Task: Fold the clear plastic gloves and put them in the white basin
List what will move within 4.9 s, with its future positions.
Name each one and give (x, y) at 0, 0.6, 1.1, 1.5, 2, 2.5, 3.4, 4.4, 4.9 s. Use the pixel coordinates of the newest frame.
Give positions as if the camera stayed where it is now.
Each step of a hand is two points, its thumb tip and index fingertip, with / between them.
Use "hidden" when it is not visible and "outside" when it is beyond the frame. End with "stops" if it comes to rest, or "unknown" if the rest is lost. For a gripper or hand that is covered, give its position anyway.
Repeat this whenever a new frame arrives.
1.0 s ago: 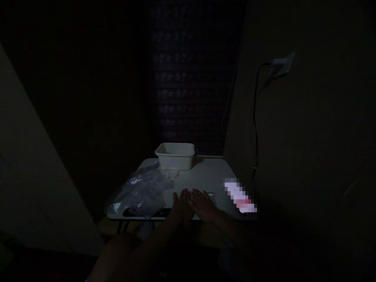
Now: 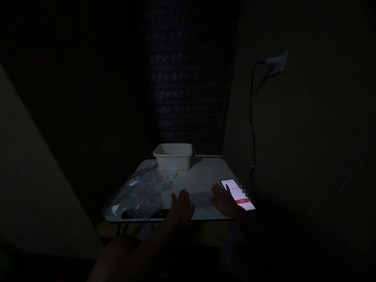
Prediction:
left hand: (193, 206)/(188, 194) (195, 204)/(195, 195) (196, 207)/(194, 195) (197, 206)/(194, 195) (196, 206)/(193, 196) (198, 208)/(198, 198) (195, 206)/(191, 195) (198, 215)/(193, 206) (198, 216)/(196, 218)
right hand: (211, 197)/(210, 190) (198, 198)/(195, 189) (201, 202)/(201, 191) (209, 198)/(209, 189) (215, 194)/(211, 193) (216, 195)/(210, 193) (200, 205)/(198, 194) (212, 199)/(210, 199) (209, 204)/(215, 224)

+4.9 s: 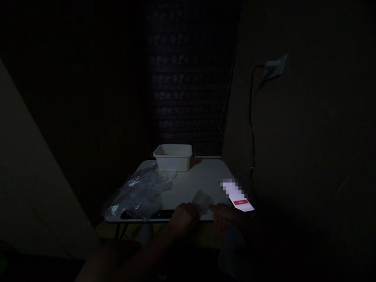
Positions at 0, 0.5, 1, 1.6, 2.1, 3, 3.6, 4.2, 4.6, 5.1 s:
left hand: (197, 218)/(195, 219) (201, 210)/(201, 204) (193, 198)/(192, 200) (190, 197)/(193, 192) (188, 196)/(189, 201) unknown

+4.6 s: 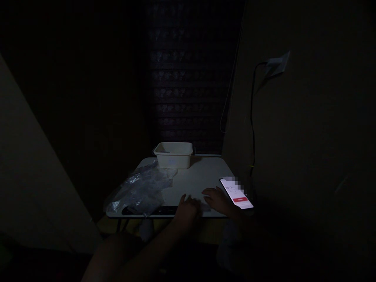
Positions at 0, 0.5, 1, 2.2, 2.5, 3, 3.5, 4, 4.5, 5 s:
clear plastic glove: (203, 206) (196, 197) (199, 199) (197, 196) (199, 199) (201, 204) (203, 201) (204, 199) (204, 198) (201, 203)
left hand: (199, 211)/(201, 206) (188, 194)/(190, 195) (192, 195)/(192, 192) (189, 192)/(188, 192) (193, 192)/(192, 193) (195, 197)/(195, 199) (197, 197)/(195, 201) (197, 200)/(196, 203) (197, 198)/(194, 202) (200, 201)/(199, 202)
right hand: (205, 199)/(200, 196) (200, 195)/(203, 199) (199, 196)/(198, 195) (201, 193)/(200, 194) (200, 191)/(200, 192) (198, 192)/(197, 193) (202, 189)/(200, 191) (203, 187)/(202, 188) (204, 186)/(202, 188) (199, 190)/(198, 192)

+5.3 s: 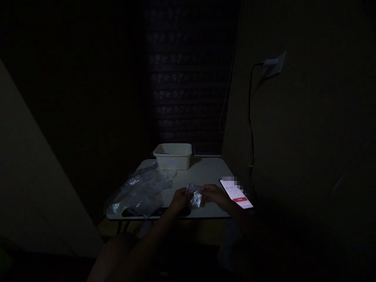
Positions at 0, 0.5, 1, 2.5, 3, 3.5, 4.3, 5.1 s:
clear plastic glove: (195, 196) (198, 196) (197, 200) (199, 201) (199, 200) (200, 197) hidden (180, 165)
left hand: (193, 195)/(194, 195) (197, 200)/(197, 198) (193, 193)/(191, 191) (191, 195)/(193, 195) (190, 194)/(192, 195) (183, 179)/(185, 174) (167, 168)/(169, 167) (168, 174)/(169, 175)

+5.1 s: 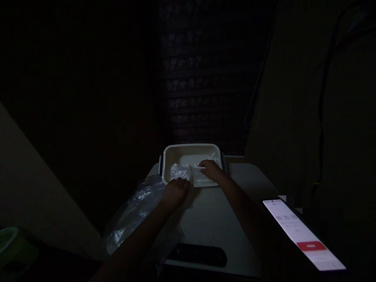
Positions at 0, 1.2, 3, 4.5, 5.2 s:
clear plastic glove: hidden hidden (213, 212) (236, 217) (236, 214)
left hand: (187, 189)/(188, 189) (184, 180)/(185, 171) (203, 185)/(203, 189) (220, 210)/(219, 200) (225, 208)/(218, 201)
right hand: (201, 170)/(198, 167) (218, 161)/(212, 160) (228, 198)/(224, 195) (241, 197)/(240, 200) (246, 192)/(245, 198)

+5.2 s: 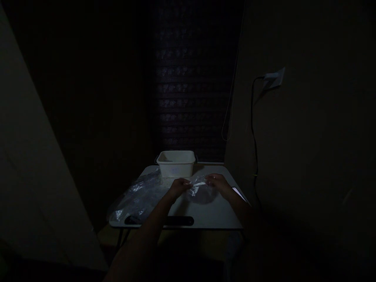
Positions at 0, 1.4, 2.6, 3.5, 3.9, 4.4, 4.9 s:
clear plastic glove: (200, 190) (199, 185) (206, 182) (205, 191) (204, 181) (202, 185) (197, 198)
left hand: (193, 186)/(191, 184) (187, 180)/(185, 182) (193, 180)/(192, 182) (195, 186)/(189, 190) (193, 179)/(189, 181) (181, 196)/(188, 189) (181, 200)/(182, 202)
right hand: (206, 177)/(206, 181) (205, 182)/(204, 178) (221, 173)/(221, 176) (218, 181)/(220, 185) (218, 174)/(216, 177) (222, 198)/(214, 192) (219, 202)/(215, 203)

